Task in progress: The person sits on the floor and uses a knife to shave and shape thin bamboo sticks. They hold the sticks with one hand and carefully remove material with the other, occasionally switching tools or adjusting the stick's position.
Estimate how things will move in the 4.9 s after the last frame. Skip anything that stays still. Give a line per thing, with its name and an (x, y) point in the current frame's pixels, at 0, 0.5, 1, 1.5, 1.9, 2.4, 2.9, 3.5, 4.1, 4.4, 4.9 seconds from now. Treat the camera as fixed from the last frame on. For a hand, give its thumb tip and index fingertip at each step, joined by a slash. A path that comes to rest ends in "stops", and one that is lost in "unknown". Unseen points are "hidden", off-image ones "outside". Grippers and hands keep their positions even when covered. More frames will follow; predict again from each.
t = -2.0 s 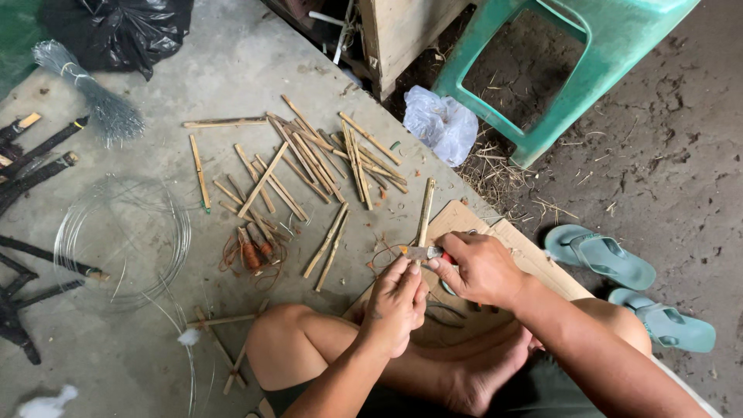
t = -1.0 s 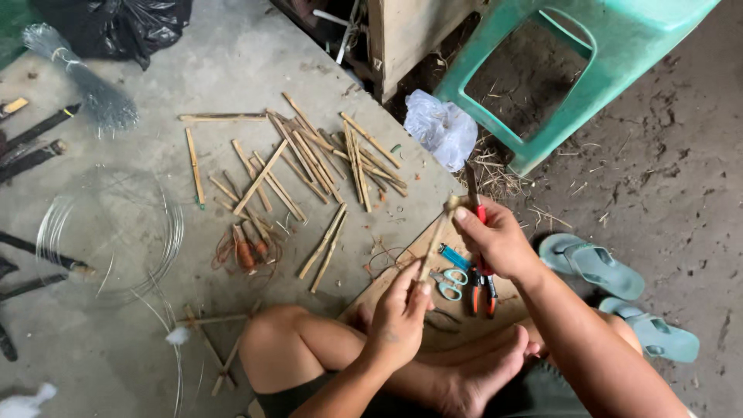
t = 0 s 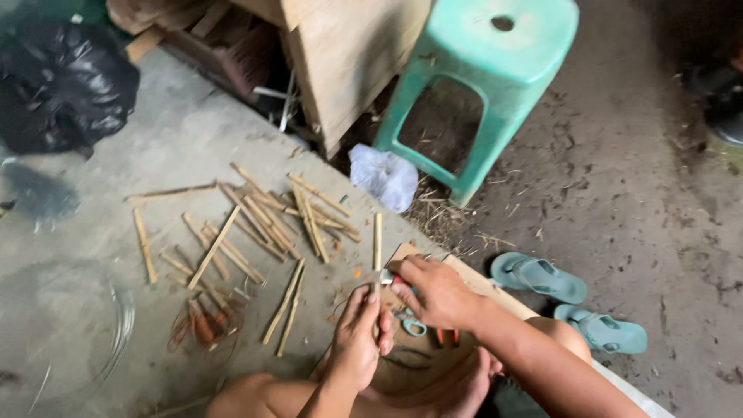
thin bamboo stick: (377, 265) (379, 257) (378, 255) (377, 257) (374, 250) (381, 258) (395, 280) (387, 259) (397, 275) (384, 262) (382, 273)
red-handled knife: (395, 280) (392, 283) (393, 281) (393, 282) (401, 271) (398, 281) (427, 240) (403, 281) (447, 217) (403, 282) (404, 263)
left hand: (373, 296)/(384, 292) (375, 292)/(386, 292) (375, 290)/(385, 290) (375, 290)/(385, 291) (374, 288)/(381, 276) (379, 289)/(387, 289) (399, 312)/(408, 298) (385, 294)/(394, 289) (399, 315)/(407, 296) (382, 301)/(391, 295) (384, 307)/(388, 286)
right hand: (397, 290)/(402, 278) (391, 294)/(403, 280) (391, 293)/(403, 279) (392, 292)/(401, 275) (399, 283)/(408, 268) (395, 292)/(407, 279) (412, 240)/(431, 237) (401, 292)/(417, 282) (443, 215)/(455, 225) (403, 292)/(421, 286) (402, 267)/(421, 263)

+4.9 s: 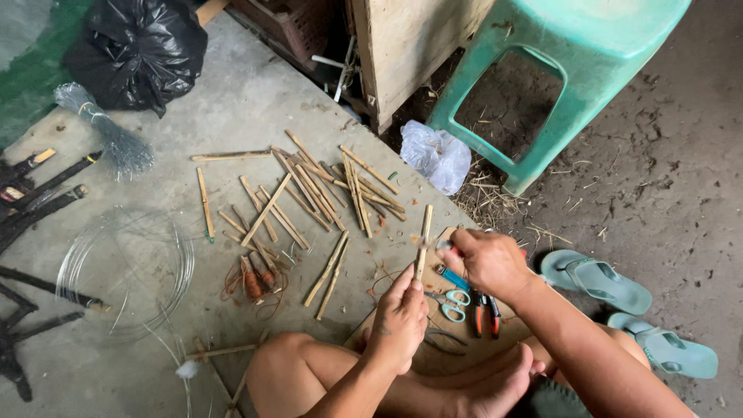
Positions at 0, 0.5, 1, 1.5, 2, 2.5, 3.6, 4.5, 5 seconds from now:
thin bamboo stick: (423, 253) (428, 254) (419, 251) (425, 254) (431, 267) (431, 246) (413, 234) (411, 239) (413, 241)
red-handled knife: (447, 246) (488, 207) (438, 256) (467, 228) (460, 236) (472, 221) (449, 255) (448, 257) (435, 274)
left hand: (421, 286)/(427, 267) (424, 290)/(435, 275) (416, 286)/(422, 268) (422, 282)/(432, 272) (424, 295)/(430, 281) (422, 281)/(434, 269) (409, 269)/(421, 263) (407, 271)/(422, 262) (413, 276)/(420, 260)
right hand: (444, 250)/(464, 248) (484, 206)/(496, 213) (434, 266)/(455, 262) (467, 232)/(480, 232) (452, 240)/(469, 240) (470, 228)/(484, 238) (445, 262)/(463, 262) (442, 266)/(457, 265) (432, 287)/(446, 274)

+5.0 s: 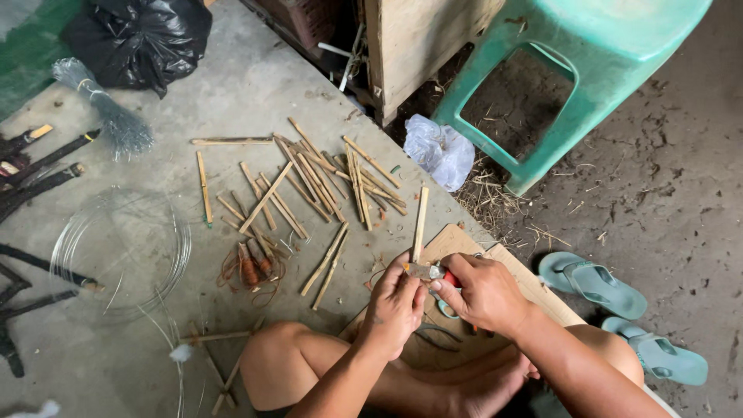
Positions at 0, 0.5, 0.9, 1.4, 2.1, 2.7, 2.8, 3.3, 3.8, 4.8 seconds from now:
thin bamboo stick: (418, 238) (419, 242) (466, 286) (430, 254) (425, 276) (416, 282) (424, 289) (432, 304) (410, 276) (425, 285)
red-handled knife: (439, 273) (436, 269) (502, 201) (438, 281) (490, 217) (481, 242) (471, 239) (468, 247) (438, 276) (464, 255)
left hand: (416, 274)/(423, 258) (415, 276)/(423, 287) (448, 312)/(460, 307) (425, 286)/(433, 287) (420, 299)/(433, 288) (407, 292)/(428, 288) (413, 296)/(438, 296) (419, 301)/(446, 303) (411, 290)/(416, 275) (428, 297)/(430, 269)
right hand: (435, 286)/(450, 274) (430, 280)/(451, 273) (493, 207)/(507, 209) (434, 290)/(455, 284) (487, 214)/(498, 219) (461, 245)/(453, 250) (454, 248)/(448, 249) (443, 260)/(445, 266) (433, 287)/(439, 268) (463, 262)/(475, 263)

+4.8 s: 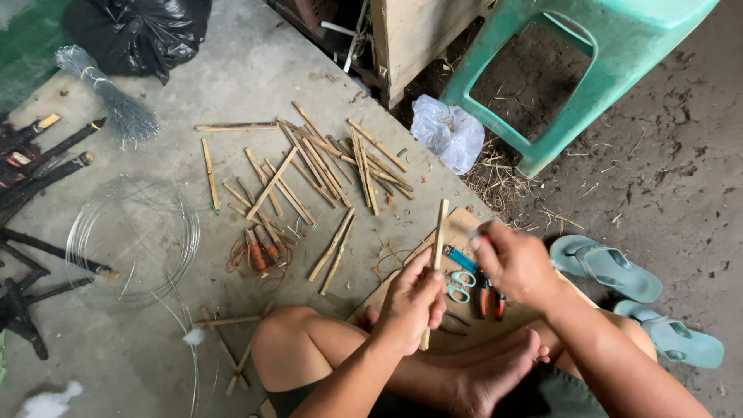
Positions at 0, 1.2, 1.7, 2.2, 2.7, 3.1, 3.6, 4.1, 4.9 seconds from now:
thin bamboo stick: (435, 267) (448, 266) (427, 254) (464, 285) (429, 252) (426, 269) (424, 267) (442, 276) (395, 215)
red-handled knife: (476, 236) (491, 201) (442, 266) (480, 214) (442, 266) (451, 235) (442, 262) (490, 216) (447, 261)
left hand: (439, 278)/(440, 251) (453, 296)/(459, 264) (427, 272)/(434, 275) (453, 304)/(459, 282) (428, 275)/(436, 277) (427, 287)/(431, 264) (423, 284)/(431, 272) (427, 300)/(438, 293) (409, 244)/(419, 239)
right hand: (475, 243)/(487, 244) (485, 204)/(498, 208) (438, 273)/(456, 268) (469, 218)/(483, 223) (437, 273)/(457, 267) (448, 239)/(466, 237) (440, 272)/(457, 268) (496, 206)/(473, 220) (421, 271)/(418, 266)

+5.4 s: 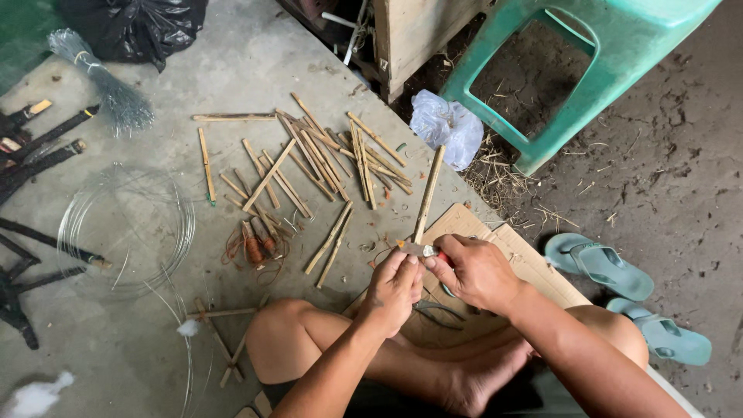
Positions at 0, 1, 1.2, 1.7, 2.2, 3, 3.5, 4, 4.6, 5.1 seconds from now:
thin bamboo stick: (426, 207) (424, 239) (424, 247) (412, 244) (408, 224) (418, 223) (433, 231) (427, 234) (431, 219) (425, 211)
red-handled knife: (434, 252) (449, 229) (452, 223) (495, 209) (422, 267) (428, 265) (448, 247) (445, 247) (496, 205) (437, 253)
left hand: (413, 256)/(424, 261) (418, 276)/(430, 262) (418, 287)/(429, 271) (409, 292)/(418, 273) (408, 271)/(416, 273) (415, 278)/(425, 270) (428, 286)/(432, 268) (421, 285)/(427, 264) (425, 265)/(435, 261) (419, 262)/(431, 263)
right hand: (428, 263)/(445, 257) (441, 234)/(457, 232) (446, 230)/(461, 225) (495, 205)/(504, 212) (419, 274)/(433, 269) (425, 277)/(441, 271) (449, 254)/(463, 254) (438, 261)/(454, 255) (491, 204)/(500, 216) (430, 263)/(452, 259)

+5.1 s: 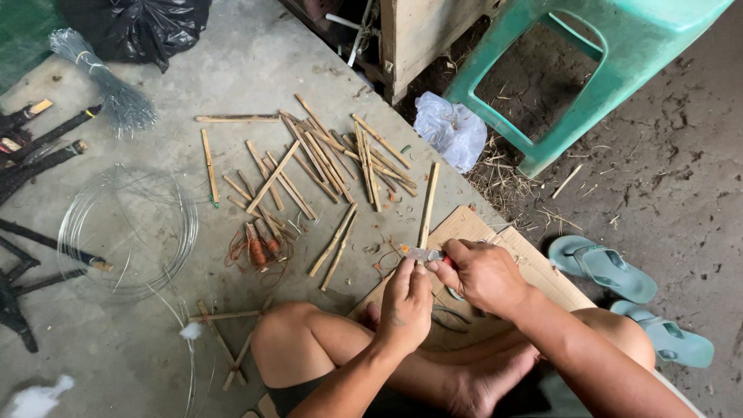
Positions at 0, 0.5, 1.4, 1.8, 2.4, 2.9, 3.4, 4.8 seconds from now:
thin bamboo stick: (427, 215) (454, 241) (424, 216) (435, 239) (430, 238) (454, 256) (446, 250) (425, 251)
red-handled knife: (439, 257) (509, 191) (439, 263) (453, 241) (446, 249) (499, 195) (483, 212) (452, 230)
left hand: (421, 266)/(433, 267) (434, 296)/(454, 282) (419, 273)/(429, 264) (428, 291)/(433, 271) (422, 290)/(428, 267) (428, 312)/(432, 289) (444, 294)/(455, 286) (429, 291)/(431, 265)
right hand: (432, 267)/(454, 263) (504, 188)/(510, 199) (436, 272)/(453, 265) (449, 247)/(466, 247) (441, 258)/(460, 256) (493, 196)/(505, 209) (460, 216)/(462, 223) (449, 239)/(466, 234)

